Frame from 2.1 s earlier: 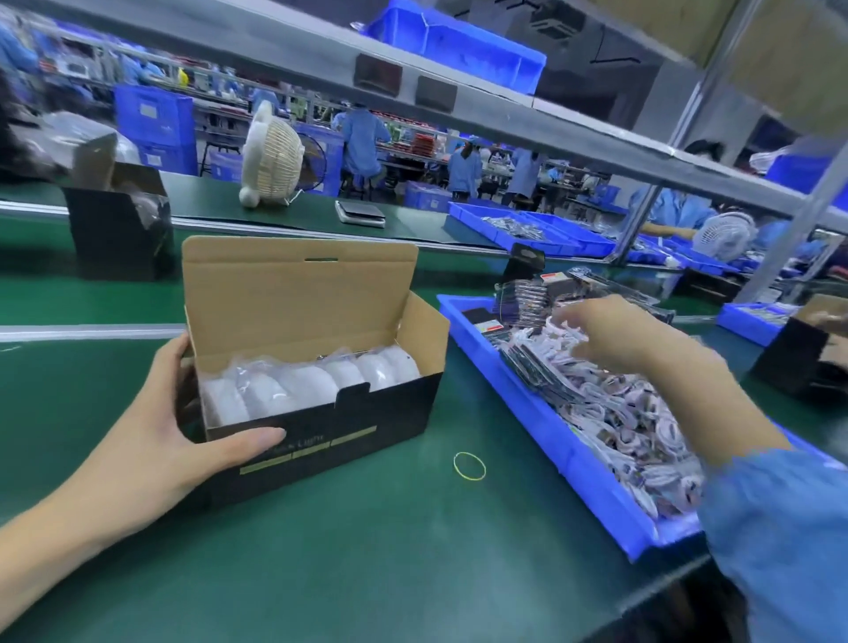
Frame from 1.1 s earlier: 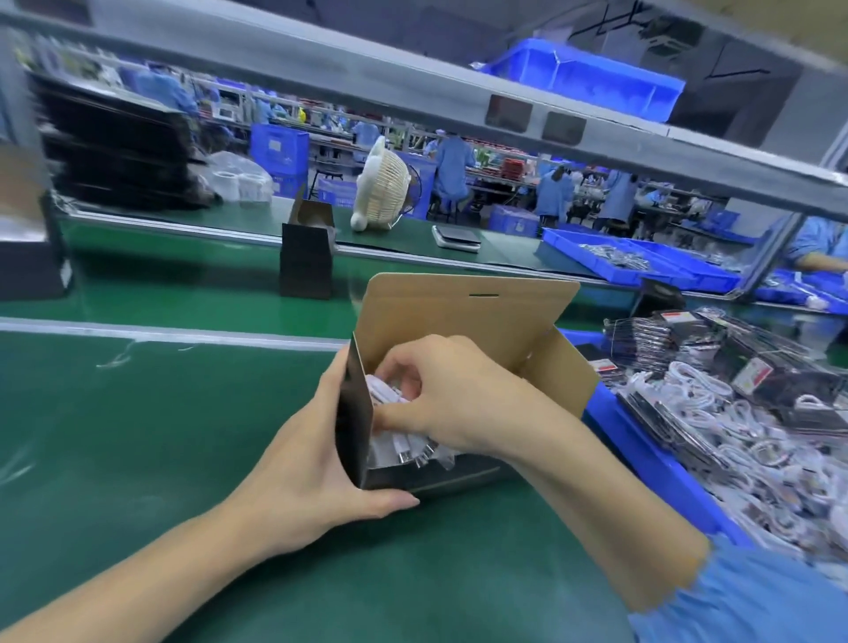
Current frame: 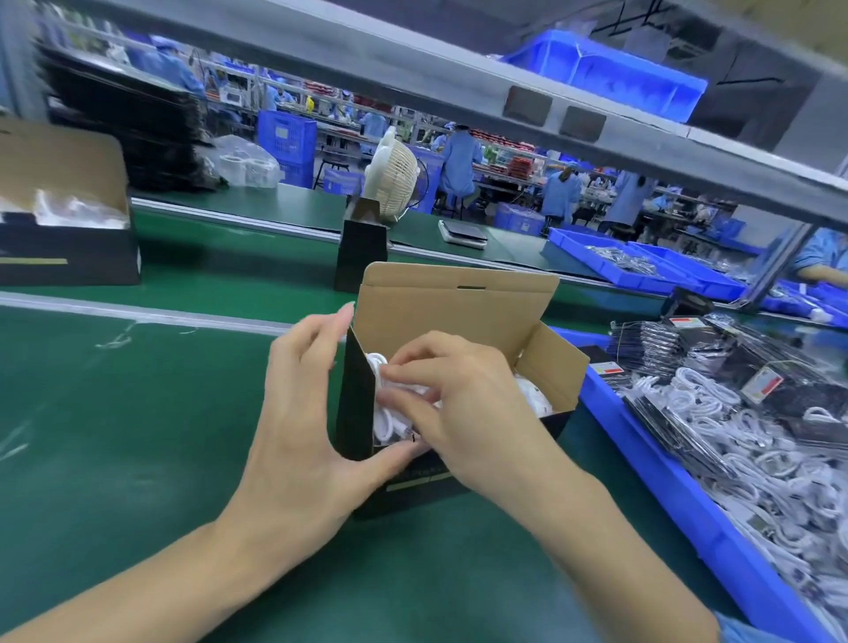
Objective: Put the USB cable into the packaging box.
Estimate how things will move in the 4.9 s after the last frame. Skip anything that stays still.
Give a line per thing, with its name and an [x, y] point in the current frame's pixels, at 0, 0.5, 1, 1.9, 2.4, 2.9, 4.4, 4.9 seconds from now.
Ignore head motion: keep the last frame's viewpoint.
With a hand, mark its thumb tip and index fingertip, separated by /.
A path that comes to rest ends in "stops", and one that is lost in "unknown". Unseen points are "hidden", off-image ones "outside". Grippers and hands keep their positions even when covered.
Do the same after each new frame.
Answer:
black LED puck light box: [453, 391] [463, 391] [454, 391] [415, 398] [423, 436] [420, 431] [403, 426] [408, 426]
coiled white USB cable: [390, 402] [385, 433] hidden hidden hidden hidden hidden hidden
left hand: [419, 443]/[355, 308] [403, 431]/[386, 348] [408, 420]/[416, 425] [354, 400]/[332, 290] [370, 389]/[366, 375] [369, 421]/[377, 394] [345, 419]/[359, 383] [347, 404]/[372, 379]
right hand: [375, 385]/[379, 386] [379, 405]/[381, 417] [545, 360]/[541, 362] [486, 399]/[503, 336] [505, 413]/[491, 387] [471, 441]/[483, 422] [441, 419]/[443, 401] [442, 418]/[450, 400]

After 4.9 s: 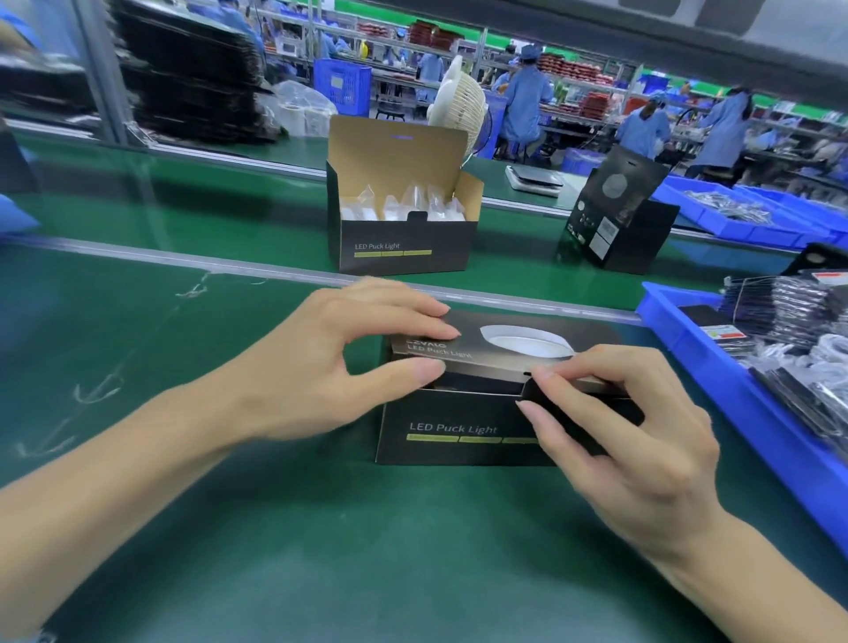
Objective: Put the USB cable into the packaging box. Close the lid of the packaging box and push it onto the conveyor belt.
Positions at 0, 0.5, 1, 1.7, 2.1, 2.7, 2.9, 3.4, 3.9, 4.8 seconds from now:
black LED puck light box: [501, 391] [513, 384] [513, 385] [541, 392] [536, 394] [530, 390] [520, 379] [420, 251] [414, 209] [414, 209]
black LED puck light box: [401, 203] [401, 203] [401, 203] [401, 203] [401, 203] [401, 203] [401, 203] [401, 203] [639, 213] [538, 313]
left hand: [433, 363]/[456, 335] [436, 389]/[446, 339] [422, 348]/[442, 335] [456, 403]/[454, 365] [452, 388]/[443, 383] [453, 386]/[444, 379] [462, 384]/[443, 371] [393, 295]/[384, 252] [422, 358]/[406, 290] [485, 335]/[415, 205]
right hand: [537, 383]/[548, 363] [561, 383]/[558, 365] [547, 376]/[547, 350] [514, 399]/[520, 375] [568, 391]/[574, 363] [551, 386]/[572, 374] [538, 373]/[552, 343] [532, 287]/[536, 266] [586, 246]/[561, 235] [704, 327]/[723, 309]

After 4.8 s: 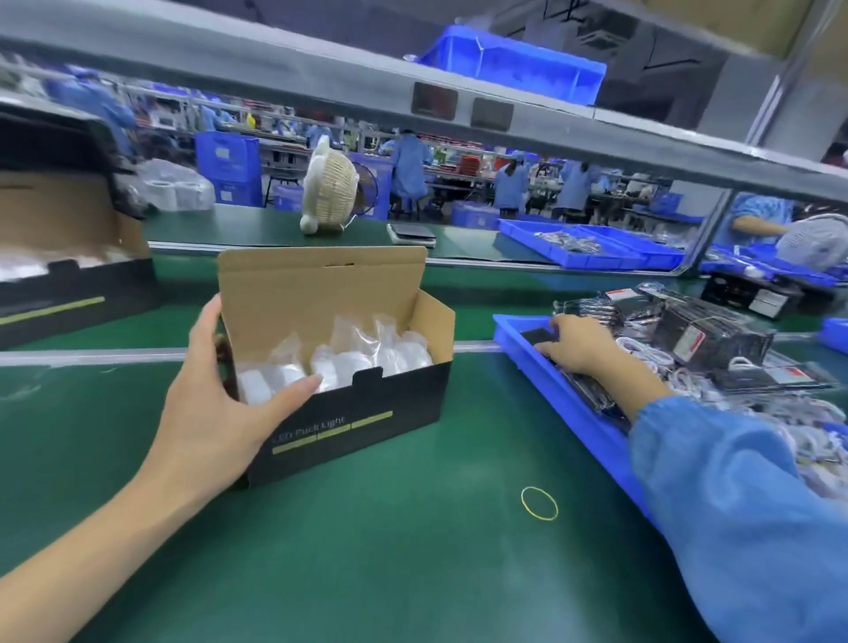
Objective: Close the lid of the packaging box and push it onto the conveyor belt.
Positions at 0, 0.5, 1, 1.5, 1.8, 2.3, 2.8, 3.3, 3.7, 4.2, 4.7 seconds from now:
black LED puck light box: [338, 365] [323, 357] [321, 365] [359, 367] [356, 381] [373, 395] [350, 398] [373, 391] [365, 358] [409, 366] [391, 364]
flat black accessories in plastic sleeves: [543, 338] [539, 227] [296, 358] [319, 365] [319, 365] [319, 365] [319, 365] [319, 365] hidden hidden hidden
coiled white USB cable: hidden hidden hidden hidden hidden hidden hidden [490, 305] [320, 336] [318, 377] [343, 340]
left hand: [317, 388]/[240, 284] [323, 399]/[252, 286] [331, 419]/[272, 294] [337, 415]/[265, 293] [330, 413]/[267, 298] [332, 415]/[279, 302] [343, 415]/[278, 296] [348, 413]/[281, 299] [336, 405]/[281, 298] [296, 434]/[298, 329] [318, 424]/[303, 318]
right hand: [538, 346]/[552, 329] [554, 245]/[547, 212] [318, 346]/[312, 339] [416, 342]/[403, 344] [402, 354]/[378, 362] [411, 362]/[417, 366] [746, 444]/[727, 420] [472, 328]/[496, 295] [306, 361]/[328, 322] [295, 408]/[304, 368] [330, 356]/[344, 315]

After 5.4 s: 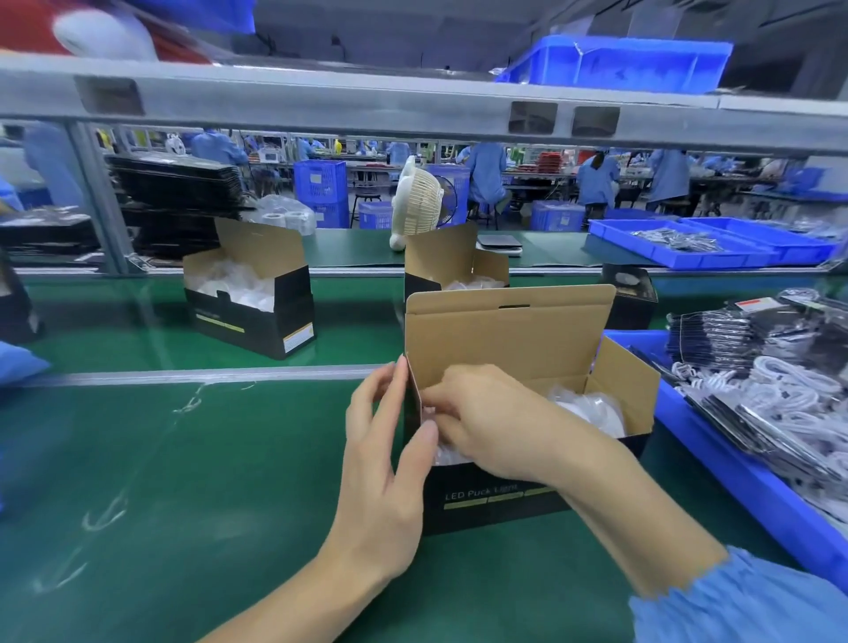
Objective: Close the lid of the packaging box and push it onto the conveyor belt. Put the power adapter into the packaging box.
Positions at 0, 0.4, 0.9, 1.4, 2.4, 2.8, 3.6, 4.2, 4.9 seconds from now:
black LED puck light box: [519, 408] [513, 410] [502, 414] [514, 451] [498, 462] [493, 461] [488, 456] [490, 443] [528, 323]
left hand: [426, 425]/[409, 357] [446, 434]/[447, 403] [427, 412]/[441, 327] [458, 439]/[436, 418] [463, 458]/[462, 429] [440, 441]/[449, 431] [460, 465]/[454, 446] [462, 450]/[460, 441] [440, 448]/[440, 411]
right hand: [423, 410]/[438, 439] [472, 421]/[480, 445] [574, 399]/[563, 377] [573, 416]/[570, 379] [573, 438]/[551, 411] [577, 443]/[559, 401] [501, 458]/[513, 436] [492, 454]/[476, 407] [504, 318]/[509, 300]

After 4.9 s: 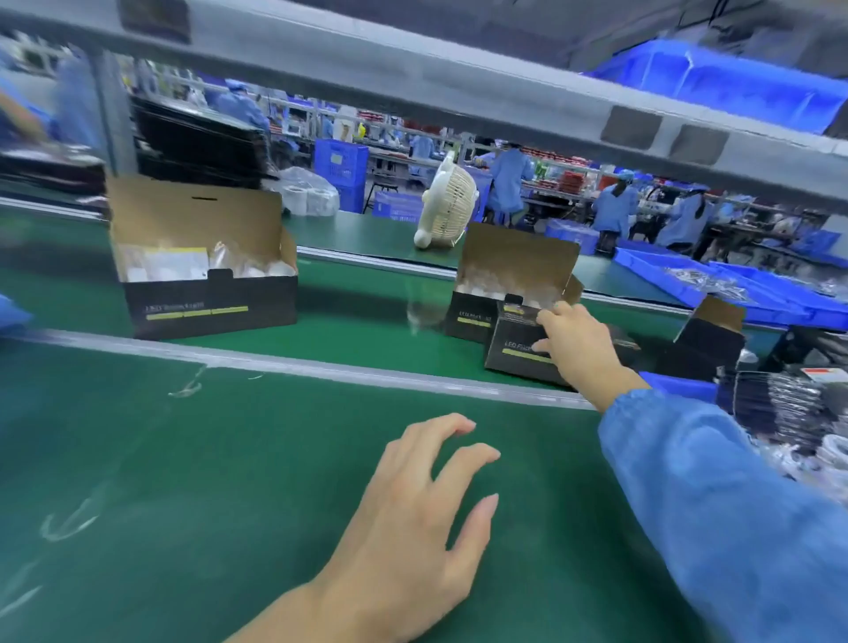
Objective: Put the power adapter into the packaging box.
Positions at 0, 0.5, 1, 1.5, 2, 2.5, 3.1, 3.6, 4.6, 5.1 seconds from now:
black LED puck light box: [556, 349] [627, 339] stops
black LED puck light box: [511, 278] [503, 273] [380, 313] [618, 513] [693, 553] [718, 609] outside hidden [610, 481] [638, 504]
flat black accessories in plastic sleeves: hidden hidden hidden hidden [835, 512] outside outside [460, 415] hidden hidden
left hand: [489, 501]/[490, 453] [475, 488]/[481, 447] [441, 427]/[381, 339] [477, 479]/[422, 354] [500, 509]/[449, 367] [508, 512]/[452, 366] [516, 520]/[457, 370] [489, 513]/[444, 366] [486, 523]/[462, 423] [445, 381]/[426, 330]
right hand: [542, 342]/[549, 324] [461, 282]/[485, 290] [411, 365]/[438, 353] [773, 425]/[765, 408] [829, 539]/[828, 491] outside outside [517, 416]/[459, 403] [549, 387]/[524, 391] outside/[833, 478]

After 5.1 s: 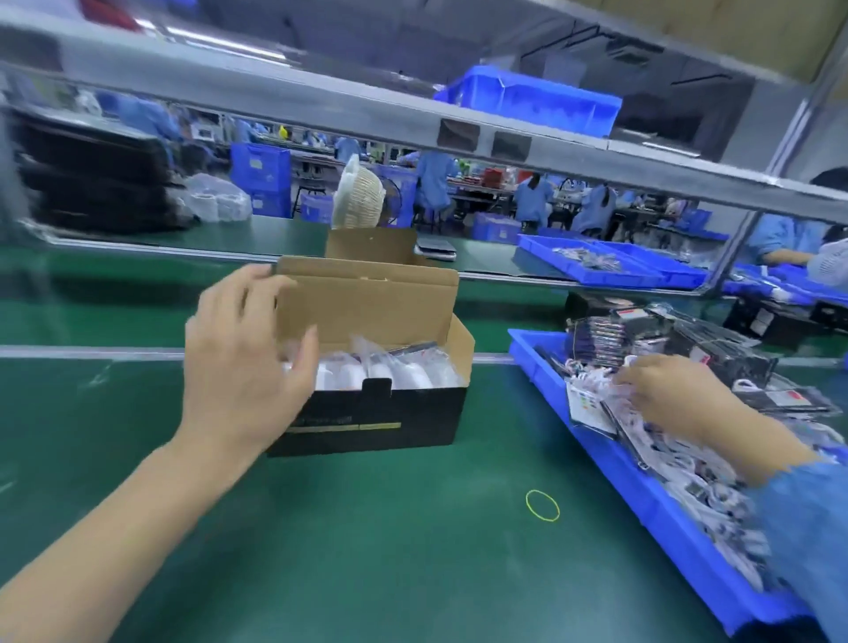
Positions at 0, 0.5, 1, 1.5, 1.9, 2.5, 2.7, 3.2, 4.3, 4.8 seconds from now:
black LED puck light box: [371, 361] [411, 376] [414, 367] [416, 371] [414, 370] [413, 370] [411, 369] [412, 372] [389, 421] [385, 424]
coiled white USB cable: [617, 390] [353, 351] [346, 372] [350, 381] [348, 385] [345, 392] [340, 385] hidden hidden hidden
left hand: [309, 333]/[291, 297] [318, 376]/[327, 354] [372, 445]/[334, 348] [383, 449]/[334, 350] [385, 453]/[334, 354] [385, 453]/[335, 353] [384, 452]/[327, 342] [379, 448]/[325, 335] [347, 413]/[327, 389] [354, 396]/[350, 376]
right hand: [643, 389]/[623, 383] [356, 344]/[343, 341] [324, 387]/[336, 379] [332, 398]/[335, 387] [339, 381]/[341, 360] [356, 383]/[343, 401] [347, 387]/[349, 394] [341, 389]/[359, 400] [441, 389]/[465, 340] [445, 385]/[439, 369]

